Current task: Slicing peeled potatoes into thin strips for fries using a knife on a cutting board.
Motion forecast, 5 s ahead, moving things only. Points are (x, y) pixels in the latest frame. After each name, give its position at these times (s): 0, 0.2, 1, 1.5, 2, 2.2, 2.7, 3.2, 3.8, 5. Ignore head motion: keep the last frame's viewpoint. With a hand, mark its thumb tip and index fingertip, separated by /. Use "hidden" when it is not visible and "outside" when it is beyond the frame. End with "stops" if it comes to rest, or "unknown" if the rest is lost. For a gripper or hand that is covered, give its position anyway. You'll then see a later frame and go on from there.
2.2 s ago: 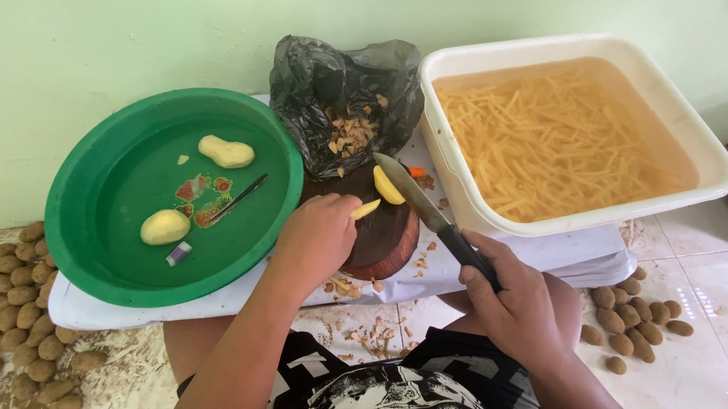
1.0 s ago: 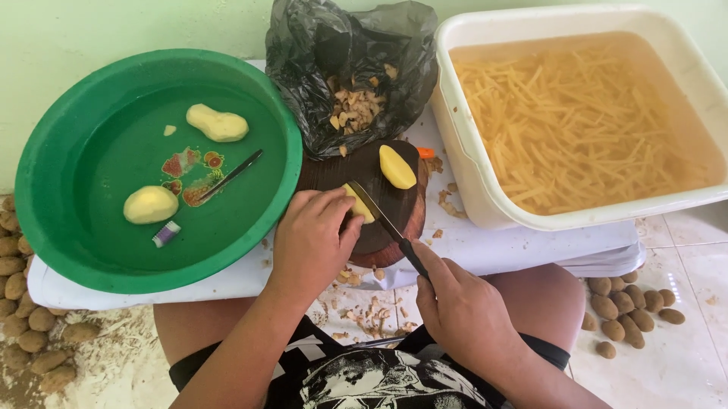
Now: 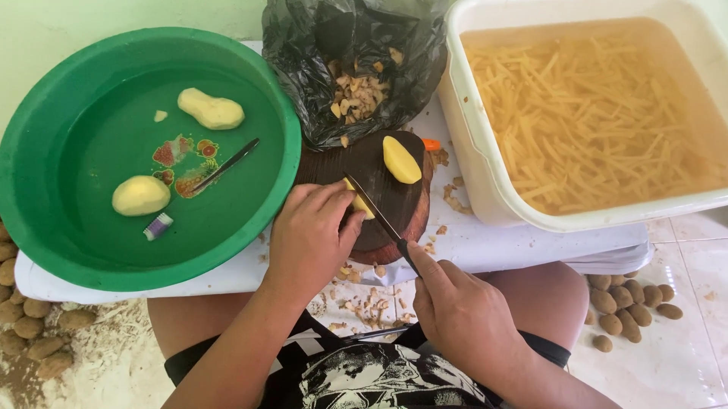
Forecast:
black-handled kitchen knife: (396, 236) (395, 236) (389, 235) (391, 236) (398, 235) (392, 239) (385, 234) (397, 242) (433, 227) (403, 238)
left hand: (357, 216)/(352, 194) (357, 216)/(352, 194) (355, 216)/(351, 194) (358, 217)/(352, 197) (358, 215)/(350, 199) (354, 216)/(351, 196) (352, 215)/(347, 197) (351, 217)/(347, 191) (363, 204)/(364, 204) (349, 217)/(354, 188)
right hand: (425, 283)/(418, 244) (424, 285)/(416, 243) (419, 291)/(412, 245) (419, 284)/(416, 247) (426, 284)/(422, 247) (420, 287)/(416, 249) (415, 289)/(406, 244) (426, 293)/(423, 250) (458, 283)/(463, 239) (430, 286)/(428, 245)

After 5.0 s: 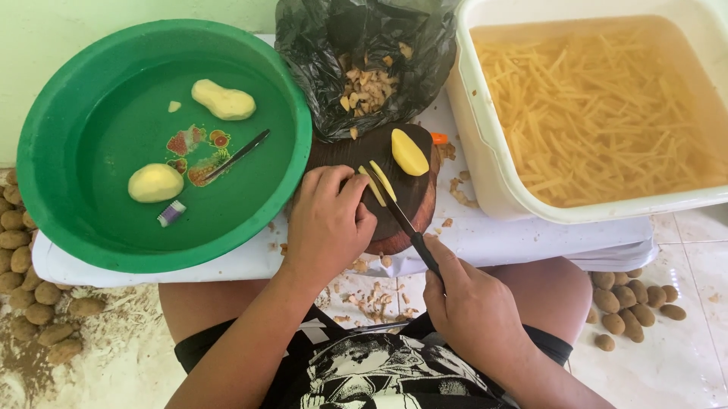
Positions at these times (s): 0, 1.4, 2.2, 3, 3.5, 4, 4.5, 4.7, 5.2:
black-handled kitchen knife: (409, 229) (397, 219) (425, 223) (408, 219) (407, 223) (405, 220) (414, 230) (424, 223) (396, 230)
peeled potato piece: (370, 186) (366, 185) (376, 184) (380, 183) (380, 184) (381, 186) (380, 188) (363, 190) (355, 189)
left hand: (357, 207)/(363, 178) (357, 204)/(363, 184) (376, 214)/(382, 185) (372, 215)/(379, 186) (372, 216)/(379, 187) (372, 216)/(379, 186) (371, 218)/(375, 185) (362, 221)/(359, 194) (357, 226)/(359, 200)
right hand: (435, 277)/(434, 237) (421, 272)/(421, 231) (448, 273)/(449, 231) (429, 270)/(428, 229) (428, 274)/(425, 234) (428, 280)/(425, 234) (446, 287)/(440, 245) (449, 282)/(444, 238) (425, 286)/(420, 242)

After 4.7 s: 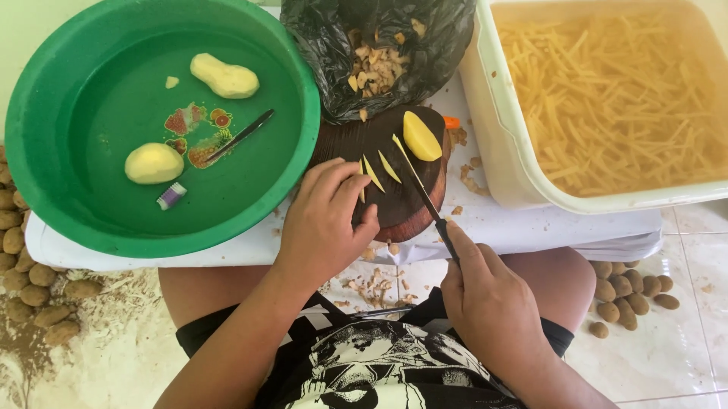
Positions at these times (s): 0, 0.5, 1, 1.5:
black-handled kitchen knife: (432, 210) (404, 217) (397, 216) (397, 216)
right hand: (457, 270)/(454, 226) (433, 274)/(428, 230) (421, 274)/(418, 227) (420, 273)/(418, 228)

